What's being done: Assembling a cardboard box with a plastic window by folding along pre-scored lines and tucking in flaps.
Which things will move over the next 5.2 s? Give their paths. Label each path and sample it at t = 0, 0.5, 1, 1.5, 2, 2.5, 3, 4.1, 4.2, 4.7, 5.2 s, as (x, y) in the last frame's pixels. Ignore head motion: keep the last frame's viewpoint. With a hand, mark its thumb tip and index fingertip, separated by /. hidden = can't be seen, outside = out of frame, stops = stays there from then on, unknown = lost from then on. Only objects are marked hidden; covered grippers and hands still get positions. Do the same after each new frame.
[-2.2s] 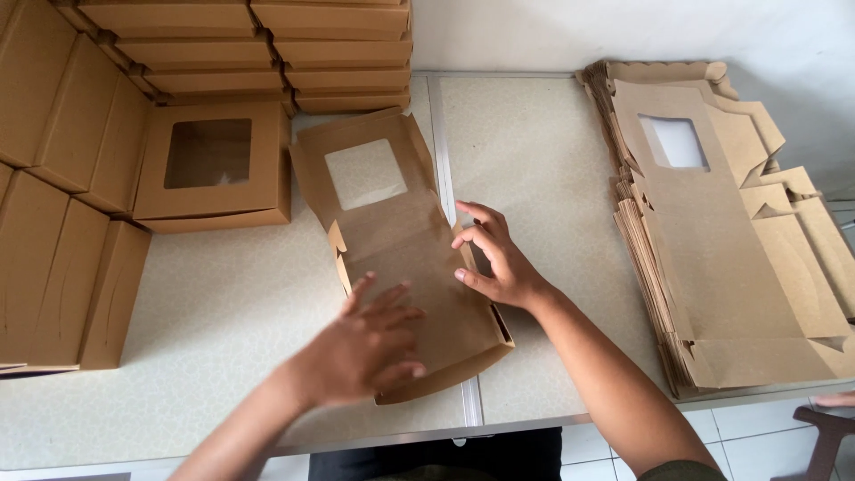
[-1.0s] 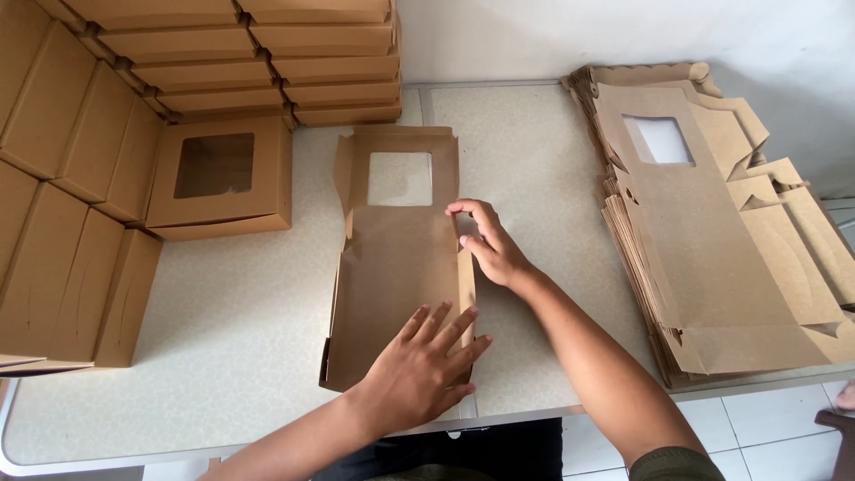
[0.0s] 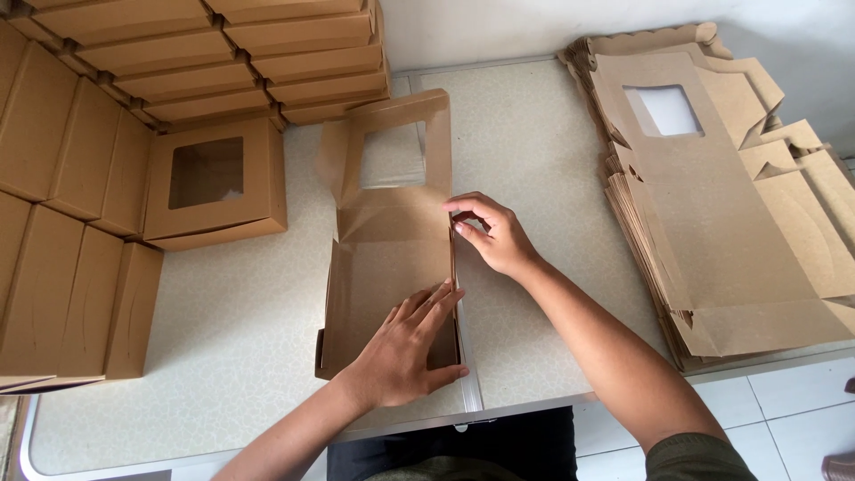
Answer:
brown cardboard box with plastic window: (390, 238) (386, 229) (384, 224) (383, 225) (380, 222) (382, 218) (403, 215) (402, 212) (401, 212) (401, 221) (399, 227)
left hand: (464, 373)/(461, 292) (463, 373)/(454, 282) (468, 355)/(464, 283) (338, 249)/(307, 218) (317, 217)/(316, 215) (296, 209)/(305, 206) (340, 230)/(320, 193) (352, 239)/(350, 237) (351, 231)/(358, 218) (354, 248)/(364, 249) (352, 248)/(358, 248)
right hand: (457, 222)/(446, 209) (450, 244)/(443, 249) (448, 256)/(441, 244) (458, 243)/(446, 240) (452, 248)/(442, 247) (450, 247)/(439, 250) (475, 221)/(454, 230) (470, 219)/(455, 196) (468, 220)/(452, 198) (467, 221)/(453, 203) (474, 216)/(467, 212)

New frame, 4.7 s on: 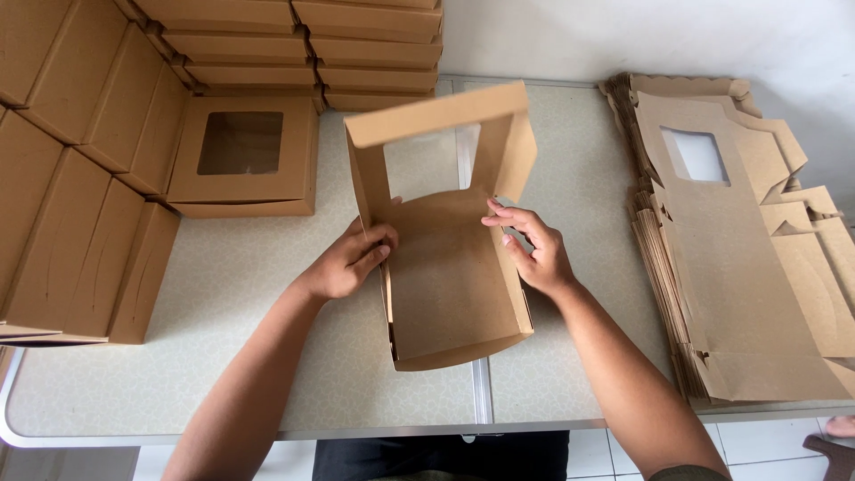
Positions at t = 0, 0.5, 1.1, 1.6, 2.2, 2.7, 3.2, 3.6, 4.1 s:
brown cardboard box with plastic window: (442, 224) (436, 230) (444, 241) (450, 253) (455, 246) (459, 230) stops
left hand: (394, 245)/(402, 248) (384, 244)/(390, 245) (390, 244)/(385, 239) (378, 237)/(344, 179) (385, 236)/(380, 186) (385, 243)/(388, 193) (389, 259)/(389, 195) stops
right hand: (506, 234)/(495, 215) (514, 232)/(507, 226) (523, 234)/(551, 180) (507, 234)/(523, 190) (520, 232)/(518, 192) (513, 233)/(514, 191) (516, 241)/(514, 190) (520, 245)/(514, 187) (526, 239)/(518, 190)

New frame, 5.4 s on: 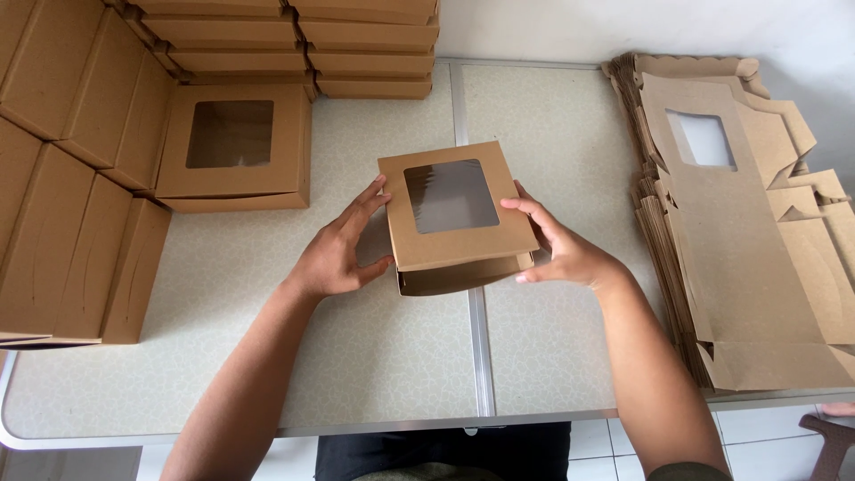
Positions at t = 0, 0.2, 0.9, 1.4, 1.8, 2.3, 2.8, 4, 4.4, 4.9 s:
brown cardboard box with plastic window: (456, 214) (456, 208) (452, 199) (448, 196) (445, 193) (442, 186) (439, 178) stops
left hand: (390, 263)/(390, 197) (400, 283)/(395, 195) (412, 288)/(402, 197) (404, 270)/(397, 194) (399, 264)/(396, 196) (399, 255)/(386, 186) (401, 246)/(384, 183) (386, 231)/(386, 199) (388, 236)/(386, 201) (386, 245)/(381, 216)
right hand: (519, 286)/(503, 207) (518, 278)/(508, 203) (503, 273)/(500, 193) (500, 270)/(499, 198) (495, 260)/(495, 200) (507, 234)/(524, 224) (512, 217)/(517, 221) (501, 231)/(498, 214) (501, 234)/(502, 218) (508, 236)/(528, 198)

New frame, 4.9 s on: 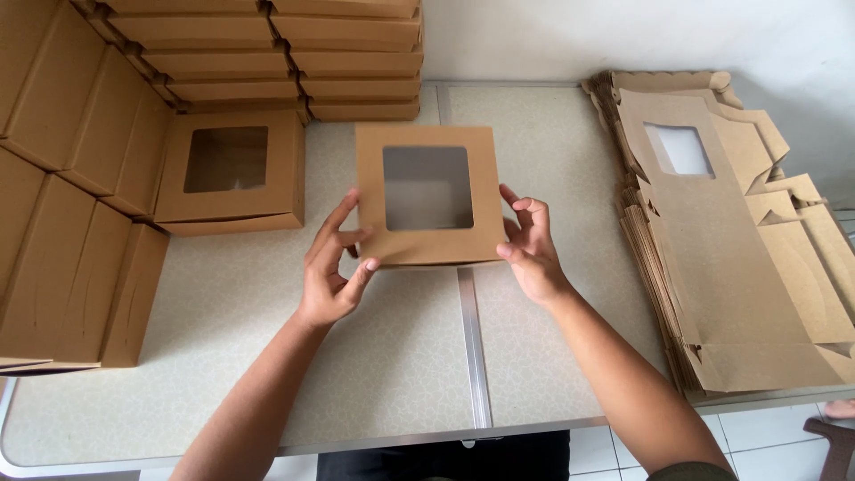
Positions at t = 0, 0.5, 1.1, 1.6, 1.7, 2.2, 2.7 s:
brown cardboard box with plastic window: (429, 195) (415, 220) (422, 197) (456, 141) (434, 124) (215, 149) (202, 148)
left hand: (378, 260)/(373, 233) (393, 260)/(381, 221) (397, 268)/(368, 210) (396, 248)/(351, 212) (404, 263)/(389, 256) (412, 277)/(390, 280) (410, 271)/(392, 277)
right hand: (497, 248)/(514, 210) (476, 263)/(502, 200) (488, 261)/(504, 197) (508, 209)/(526, 167) (489, 194)/(507, 148) (286, 174)/(298, 136) (266, 228)/(243, 159)

